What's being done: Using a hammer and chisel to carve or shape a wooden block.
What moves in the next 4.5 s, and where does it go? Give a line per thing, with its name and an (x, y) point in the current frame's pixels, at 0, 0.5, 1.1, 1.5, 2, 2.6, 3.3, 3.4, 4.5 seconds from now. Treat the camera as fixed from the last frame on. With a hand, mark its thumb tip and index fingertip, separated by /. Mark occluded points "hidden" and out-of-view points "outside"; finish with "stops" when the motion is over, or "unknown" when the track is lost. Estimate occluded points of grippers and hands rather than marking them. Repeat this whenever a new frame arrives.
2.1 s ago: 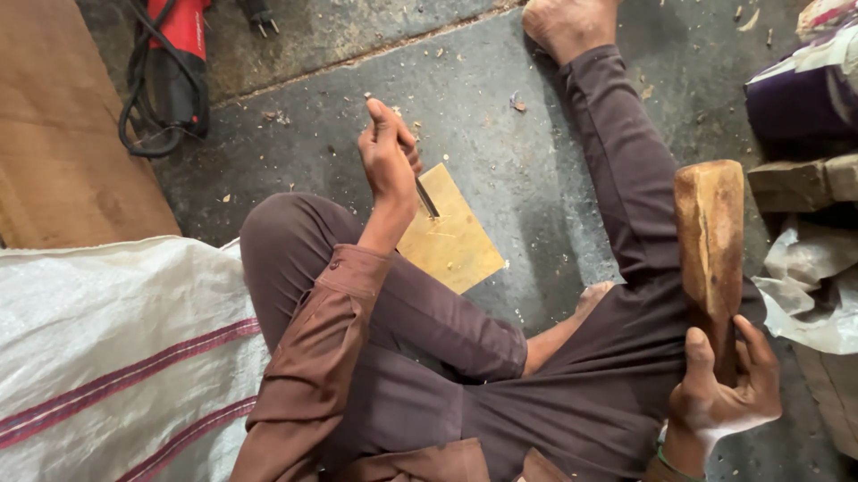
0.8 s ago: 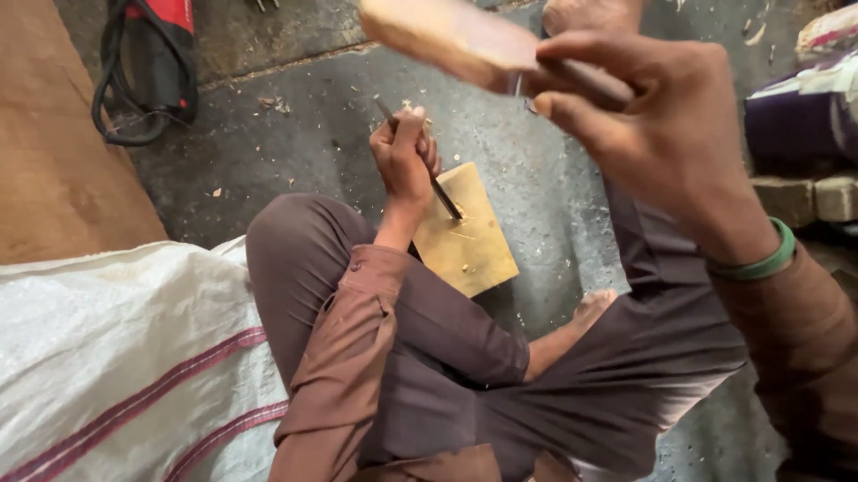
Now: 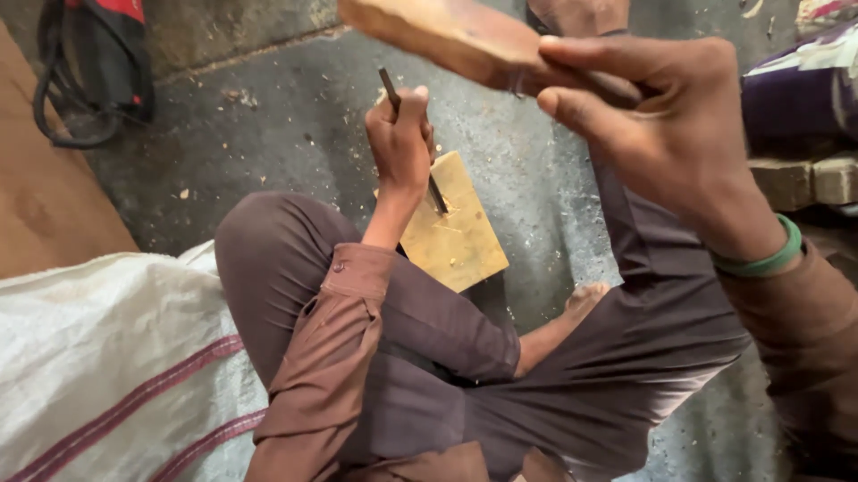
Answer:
wooden mallet: (480, 46) (486, 46) (529, 68) (528, 108) (575, 110) (772, 288) (789, 275) (792, 271) (784, 274)
thin metal chisel: (414, 142) (424, 142) (432, 153) (443, 155) (436, 148) (403, 158) (382, 178) (375, 178) (421, 209)
square yellow wooden block: (446, 225) (446, 225) (446, 225) (446, 225) (446, 225) (449, 232) (444, 241) stops
left hand: (419, 89)/(417, 125) (435, 93)/(432, 133) (449, 112)/(442, 150) (457, 108)/(455, 131) (454, 106)/(447, 148) (462, 214)/(474, 162) (426, 224)/(418, 191) (416, 241)/(423, 179) (454, 173)/(430, 205)
right hand: (544, 99)/(548, 49) (556, 104)/(561, 57) (597, 143)/(606, 102) (608, 168)/(618, 129) (641, 200)/(664, 163) (742, 353)/(756, 346) (752, 347)/(768, 338) (748, 349)/(760, 345) (747, 342)/(768, 335)

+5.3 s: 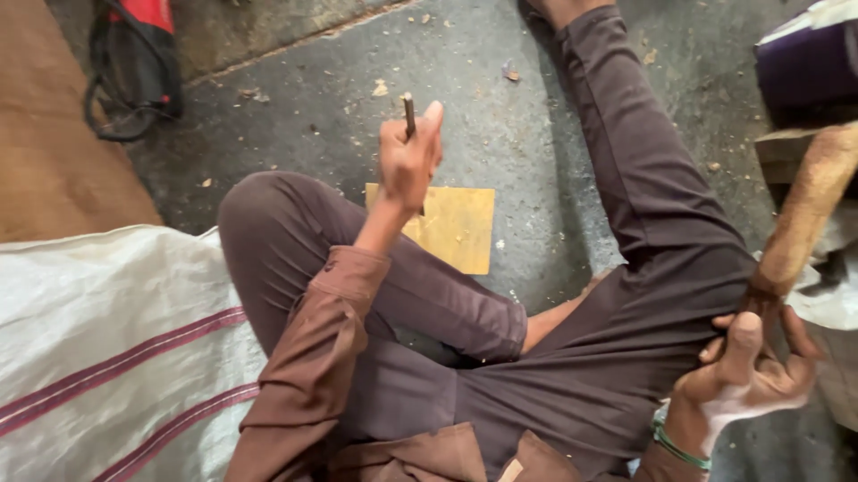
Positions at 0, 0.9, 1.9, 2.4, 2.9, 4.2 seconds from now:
wooden mallet: (798, 230) (707, 137) (509, 38) (505, 56) (503, 54) (586, 139)
thin metal chisel: (414, 153) (415, 146) (425, 150) (428, 154) (431, 159) (412, 158)
left hand: (434, 107)/(426, 163) (429, 92)/(426, 133) (450, 107)/(432, 143) (454, 111)/(438, 147) (459, 119)/(439, 152) (425, 106)/(414, 144)
right hand: (748, 313)/(780, 304) (720, 228)/(739, 216) (550, 79)/(551, 42) (563, 98)/(566, 64) (552, 100)/(555, 65) (633, 189)/(645, 161)

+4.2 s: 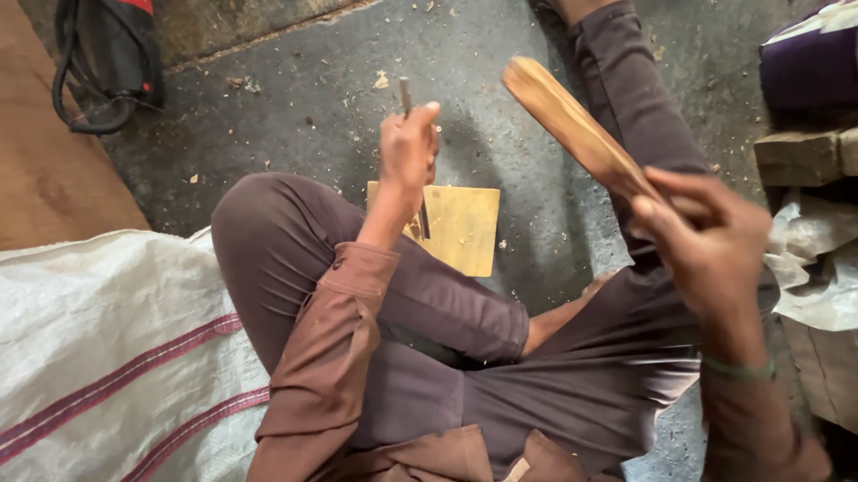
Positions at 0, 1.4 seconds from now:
wooden mallet: (597, 147) (664, 235)
thin metal chisel: (416, 158) (422, 219)
left hand: (431, 106)/(419, 144) (434, 219)/(443, 215)
right hand: (642, 199)/(654, 171) (696, 307)/(709, 282)

